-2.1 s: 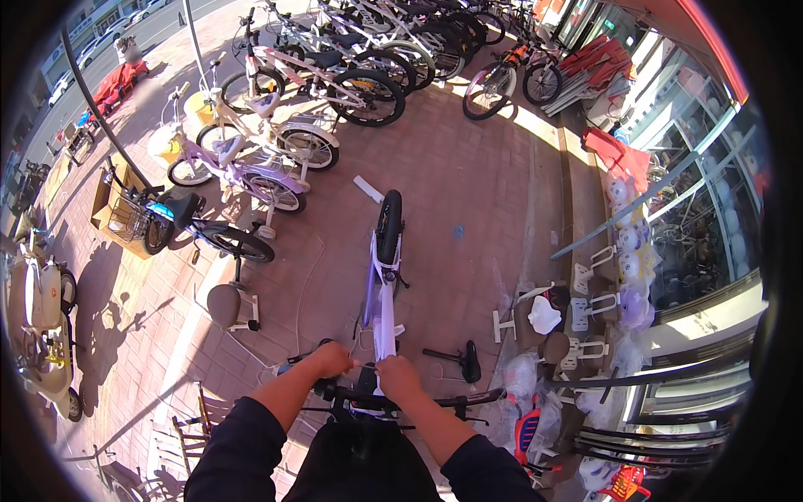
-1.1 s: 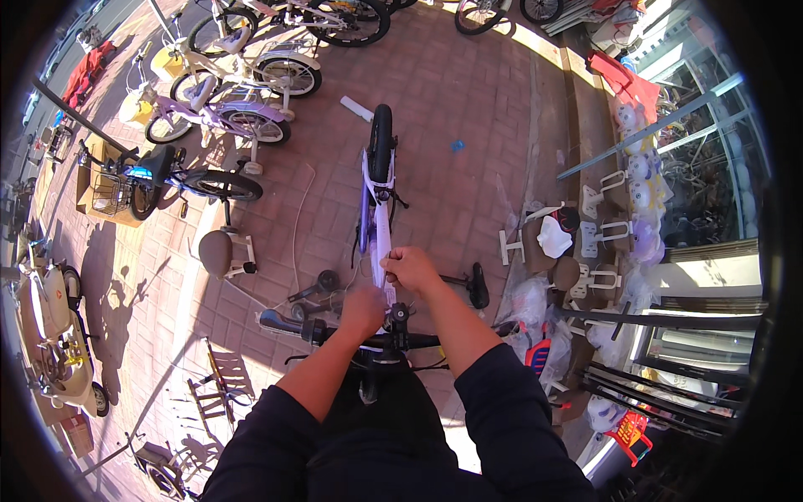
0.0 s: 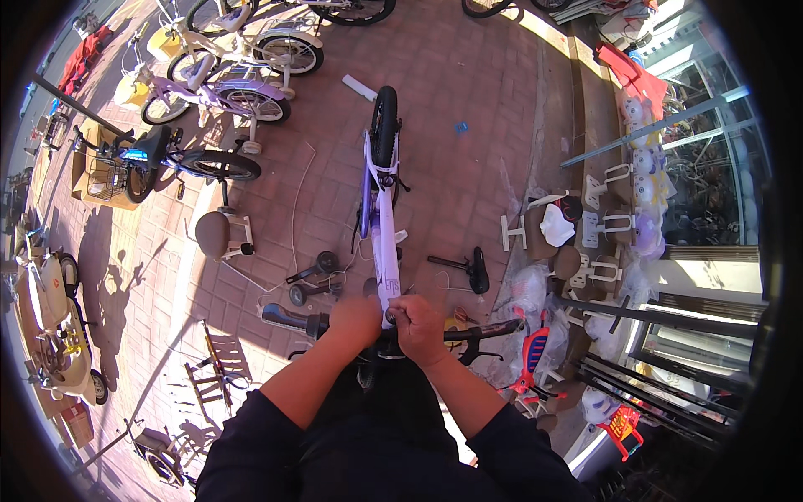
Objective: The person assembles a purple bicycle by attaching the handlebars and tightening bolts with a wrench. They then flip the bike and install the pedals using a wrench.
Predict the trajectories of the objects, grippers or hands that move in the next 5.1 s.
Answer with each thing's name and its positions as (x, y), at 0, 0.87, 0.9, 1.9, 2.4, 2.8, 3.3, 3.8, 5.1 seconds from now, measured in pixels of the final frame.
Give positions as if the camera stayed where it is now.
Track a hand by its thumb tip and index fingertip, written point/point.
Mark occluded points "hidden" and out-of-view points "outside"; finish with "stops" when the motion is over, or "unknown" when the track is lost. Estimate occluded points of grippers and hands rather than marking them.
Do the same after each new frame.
left hand: (376, 312)/(372, 310) (262, 279)/(254, 289) (263, 279)/(255, 288) (368, 296)/(356, 276) (375, 325)/(358, 304) (263, 284)/(254, 290) (264, 282)/(258, 287) (270, 281)/(261, 286) (364, 334)/(345, 279)
right hand: (394, 305)/(394, 300) (492, 288)/(493, 300) (493, 289)/(493, 300) (457, 261)/(461, 265) (480, 285)/(485, 280) (485, 280)/(482, 280) (488, 280)/(485, 281) (491, 280)/(489, 282) (386, 293)/(384, 289)

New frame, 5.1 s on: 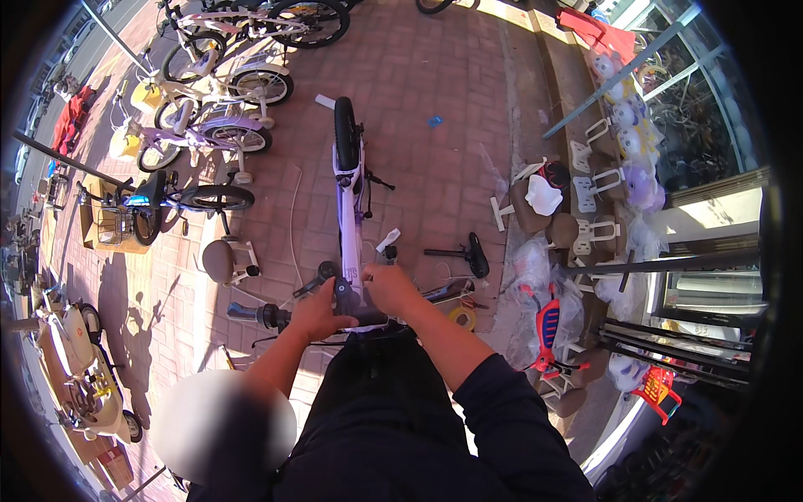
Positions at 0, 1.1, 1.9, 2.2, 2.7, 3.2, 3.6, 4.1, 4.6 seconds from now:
left hand: (353, 325)/(329, 277) (355, 292)/(353, 277) (368, 286)/(364, 285) (373, 288)/(369, 288) (373, 288)/(368, 288) (370, 288)/(364, 288) (374, 287)/(370, 287) stops
right hand: (366, 283)/(365, 279) (369, 285)/(368, 281) (405, 278)/(400, 274) (404, 278)/(411, 277) (404, 286)/(412, 285) (396, 279)/(411, 276) (402, 282)/(411, 282) (403, 277)/(411, 276) (408, 288)/(416, 281)

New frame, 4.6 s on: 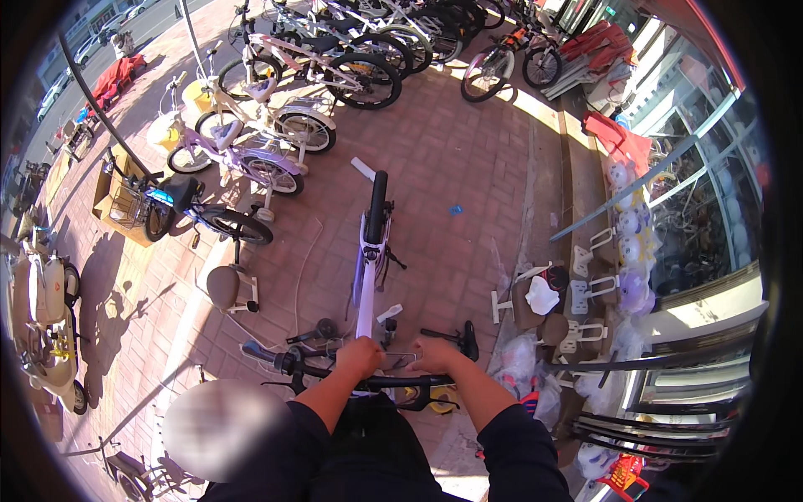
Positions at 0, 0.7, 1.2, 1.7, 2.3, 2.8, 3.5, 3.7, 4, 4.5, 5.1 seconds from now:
metal hex wrench: (399, 355) (400, 355) (391, 356) (406, 331) (381, 335) (368, 348) hidden hidden hidden (383, 350) (380, 347)
left hand: (384, 356)/(378, 354) (383, 355)/(379, 354) (386, 354)/(380, 352) (371, 363)/(356, 352) (365, 362)/(350, 347) (365, 361)/(351, 348) (368, 361)/(354, 350) (370, 361)/(356, 352) (371, 364)/(359, 351) stops
right hand: (411, 361)/(419, 356) (414, 362)/(416, 356) (406, 360)/(408, 357) (397, 343)/(402, 344) (372, 341)/(381, 336) (369, 351)/(373, 348) (372, 355)/(374, 351) (374, 359)/(376, 355) (378, 357)/(378, 353) (384, 349)/(387, 348) (379, 367)/(380, 361)

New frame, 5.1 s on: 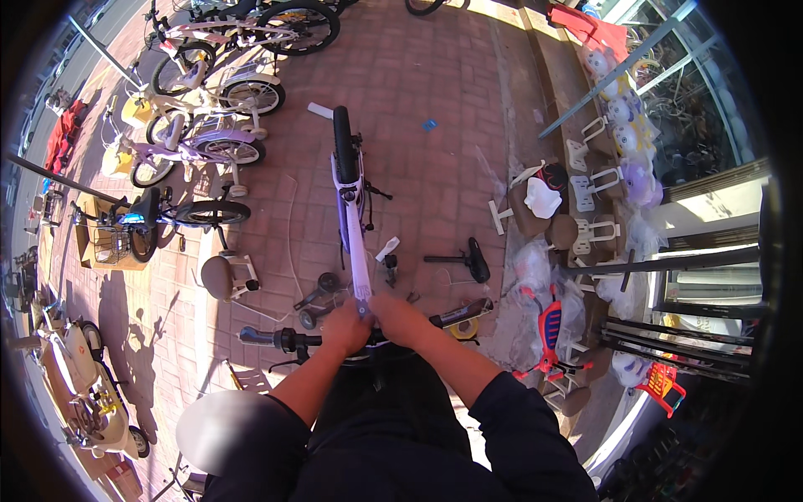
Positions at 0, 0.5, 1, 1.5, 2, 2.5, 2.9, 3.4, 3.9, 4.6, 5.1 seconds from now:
right hand: (377, 317)/(376, 311) (366, 282)/(374, 287) (379, 279)/(393, 282) (373, 285)/(382, 290) (374, 301)/(376, 301) (371, 276)/(381, 287) (378, 273)/(390, 283) (373, 294)/(379, 293) (369, 290)/(376, 293) (386, 287)/(388, 289) (383, 294)/(385, 293)

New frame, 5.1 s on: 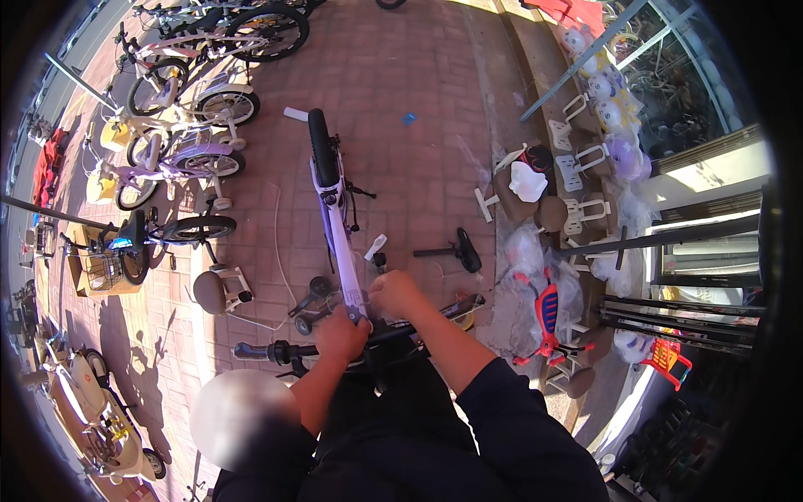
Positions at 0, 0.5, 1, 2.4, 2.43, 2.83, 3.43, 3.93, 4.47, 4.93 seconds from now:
metal hex wrench: (369, 304) (369, 315) hidden hidden hidden hidden (362, 267) (351, 282) stops
left hand: (364, 322)/(345, 316) (363, 318)/(345, 315) (361, 317)/(343, 315) (369, 321)/(351, 317) (370, 322)/(351, 318) (382, 324)/(362, 318) (361, 300)/(358, 293) (362, 304)/(359, 303) stops
right hand: (369, 296)/(372, 295) (369, 305)/(371, 303) (368, 313)/(368, 313) (358, 291)/(365, 299) (359, 291)/(365, 298) (370, 267)/(375, 272) (358, 268)/(359, 269) (345, 275)/(350, 275) stops

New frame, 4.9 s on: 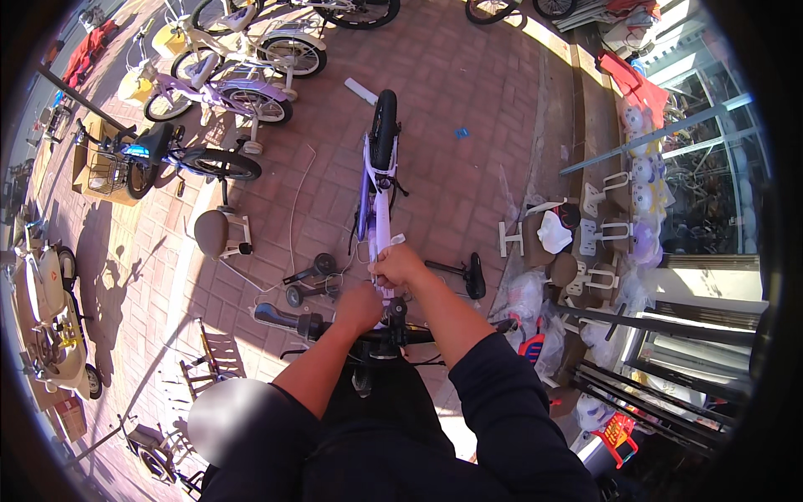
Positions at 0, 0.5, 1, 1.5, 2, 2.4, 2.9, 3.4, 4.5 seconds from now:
metal hex wrench: (375, 279) (375, 283) (375, 281) (376, 277) (380, 273) (383, 269) (388, 264) (379, 269) (387, 276)
left hand: (378, 295)/(371, 296) (375, 299)/(373, 302) (377, 297)/(371, 301) (380, 304)/(372, 303) (377, 320)/(370, 321) (376, 302)/(377, 295) (386, 288)/(376, 294) (386, 292)/(376, 297) (383, 298)/(381, 293)
right hand: (369, 268)/(373, 270) (370, 270)/(373, 275) (368, 269)/(373, 272) (369, 259)/(370, 268) (374, 319)/(373, 314) (380, 311)/(375, 304) (389, 243)/(388, 248) (373, 249)/(374, 257) (392, 259)/(390, 261)

